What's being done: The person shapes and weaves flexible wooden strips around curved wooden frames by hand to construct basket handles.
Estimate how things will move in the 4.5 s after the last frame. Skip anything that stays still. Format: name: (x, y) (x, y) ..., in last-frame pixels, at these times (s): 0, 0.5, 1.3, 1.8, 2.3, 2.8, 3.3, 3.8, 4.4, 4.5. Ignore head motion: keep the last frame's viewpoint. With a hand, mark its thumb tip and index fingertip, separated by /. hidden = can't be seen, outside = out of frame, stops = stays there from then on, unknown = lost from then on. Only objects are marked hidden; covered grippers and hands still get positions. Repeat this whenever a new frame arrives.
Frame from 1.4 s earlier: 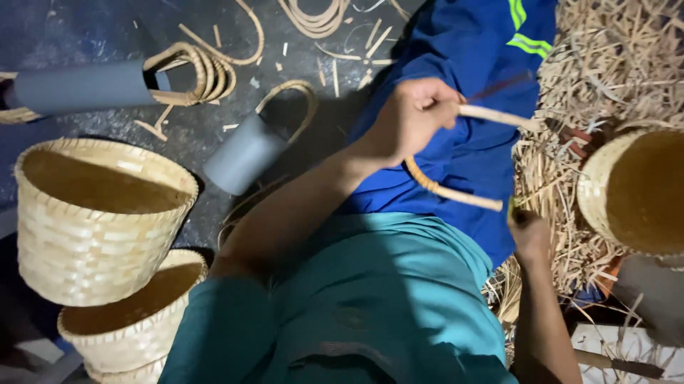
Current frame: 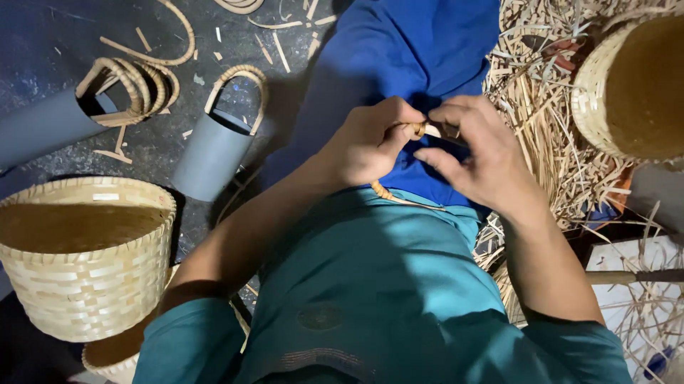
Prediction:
U-shaped wooden handle wrapped with strip: (395, 160) (393, 157) (420, 137) (391, 158) (393, 158) (396, 154) (397, 157) (393, 155) stops
right hand: (420, 154)/(439, 118) (428, 129)/(426, 135) (456, 143)/(468, 147) (442, 134)/(438, 127) (447, 135)/(445, 133) (438, 134)/(436, 130) (445, 133)/(441, 135) (431, 139)/(432, 130) (421, 145)/(430, 117) (417, 149)/(427, 116)

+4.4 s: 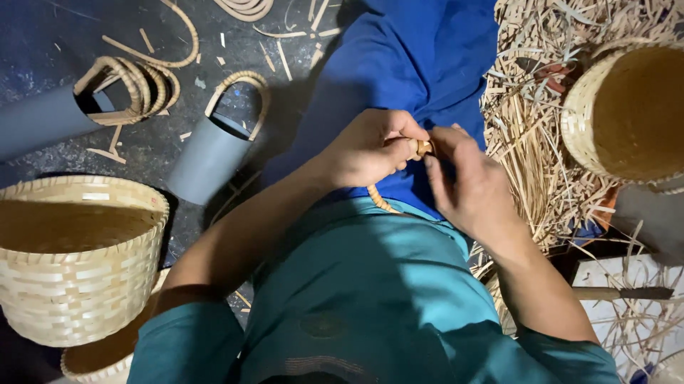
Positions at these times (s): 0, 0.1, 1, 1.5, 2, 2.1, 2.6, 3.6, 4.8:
U-shaped wooden handle wrapped with strip: (395, 165) (396, 166) (405, 164) (409, 168) (387, 173) (383, 175) (473, 139) (438, 168) (403, 151)
left hand: (413, 145)/(423, 143) (412, 144)/(423, 141) (412, 146)/(426, 144) (426, 156)/(428, 156) (406, 143)/(422, 145) (403, 143)/(416, 145) (449, 146)/(464, 129) (436, 181)/(442, 160) (407, 123)/(423, 121)
right hand: (427, 157)/(439, 130) (423, 160)/(437, 129) (450, 153)/(446, 141) (441, 148)/(445, 152) (436, 141)/(436, 143) (426, 143)/(429, 144) (464, 166)/(469, 163) (456, 178)/(451, 189) (436, 132)/(432, 132)

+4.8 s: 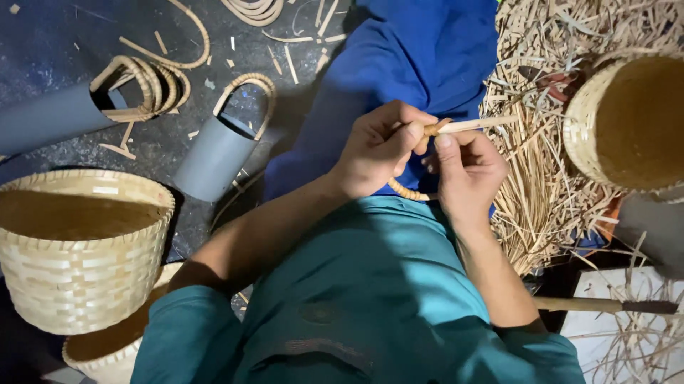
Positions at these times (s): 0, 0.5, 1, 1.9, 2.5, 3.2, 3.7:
U-shaped wooden handle wrapped with strip: (411, 155) (444, 141) (453, 117) (390, 152) (397, 186) (390, 175) (438, 191)
left hand: (415, 127)/(431, 126) (444, 149)/(438, 147) (410, 163)/(429, 149) (337, 235)/(373, 212) (344, 265)/(392, 245) (329, 264)/(349, 240) (385, 246)/(407, 233)
right hand: (444, 137)/(440, 137) (455, 148)/(453, 143) (426, 139)/(424, 141) (373, 222)/(372, 207) (400, 250)/(416, 241) (375, 250)/(384, 236) (419, 258)/(427, 256)

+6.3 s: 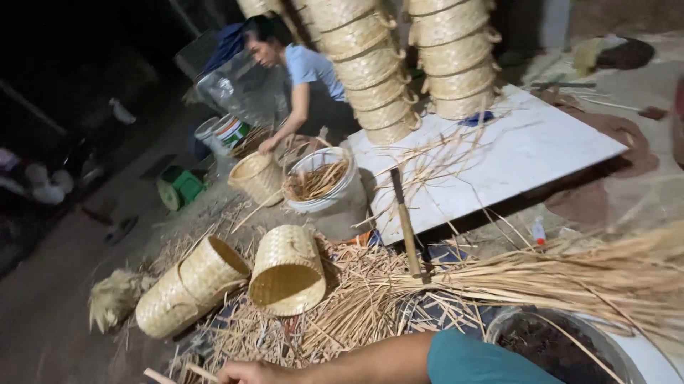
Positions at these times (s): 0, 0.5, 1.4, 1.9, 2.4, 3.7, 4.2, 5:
U-shaped wooden handle wrapped with strip: (198, 373) outside outside outside outside outside outside outside
yellow-handled scissors: (293, 383) (293, 383) (293, 383) (293, 383) (323, 339) outside outside hidden
left hand: (245, 327)/(234, 327) outside outside outside outside outside outside outside
right hand: outside outside outside outside (336, 346)/(334, 331) outside outside outside

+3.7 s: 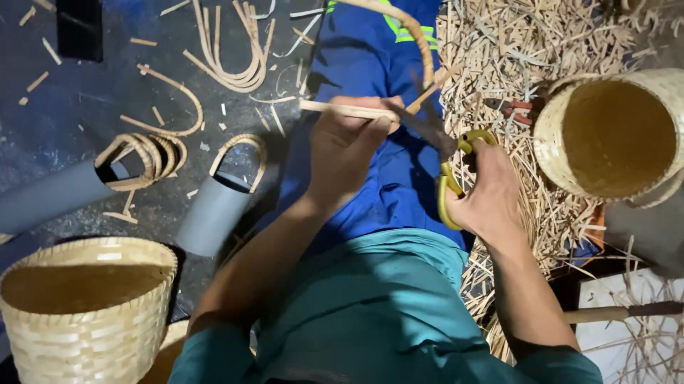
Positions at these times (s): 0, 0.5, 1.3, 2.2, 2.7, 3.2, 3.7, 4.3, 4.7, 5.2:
U-shaped wooden handle wrapped with strip: (426, 64) (424, 78) (380, 160) (390, 157) (365, 159) (376, 174) (391, 186) (361, 165) (370, 169) (313, 154)
short grey pipe holding handles: (213, 214) (213, 214) (213, 214) (195, 224) (214, 178) (183, 186) (213, 167) (185, 180) (179, 187) (178, 200)
left hand: (384, 122)/(383, 107) (369, 120)/(363, 100) (353, 193)/(353, 182) (241, 193)/(190, 168) (239, 205)/(162, 154) (241, 186)/(173, 142) (266, 187)/(216, 123) (244, 194)/(210, 110) (244, 180)/(207, 111) (251, 196)/(200, 117)
right hand: (445, 177)/(470, 140) (454, 164)/(470, 157) (405, 178)/(429, 109) (371, 191)/(384, 110) (346, 186)/(337, 111) (394, 215)/(341, 154) (374, 163)/(354, 176) (347, 221)/(363, 117) (347, 208)/(359, 126) (327, 184)/(275, 112)

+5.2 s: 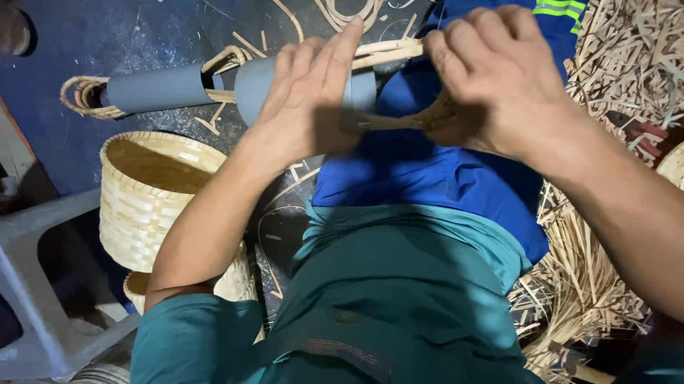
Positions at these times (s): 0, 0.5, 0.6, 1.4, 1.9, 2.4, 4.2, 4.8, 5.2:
U-shaped wooden handle wrapped with strip: (444, 96) (416, 63) (380, 61) hidden hidden hidden hidden hidden hidden
short grey pipe holding handles: (306, 94) (296, 106) (300, 106) (259, 156) stops
long thin flexible wooden strip: hidden hidden hidden hidden (575, 204) (543, 189) hidden outside (625, 127)
left hand: (354, 123)/(350, 18) (343, 136)/(304, 41) (332, 133)/(294, 55) (346, 124)/(322, 83) (454, 112)/(445, 69) (486, 136)/(486, 95) (522, 134)/(528, 116) outside outside
right hand: (438, 135)/(429, 33) (449, 140)/(462, 35) (511, 130)/(560, 57) (553, 179)/(580, 183) (539, 220)/(542, 222) (549, 173)/(558, 176) outside outside (661, 209)/(644, 206)

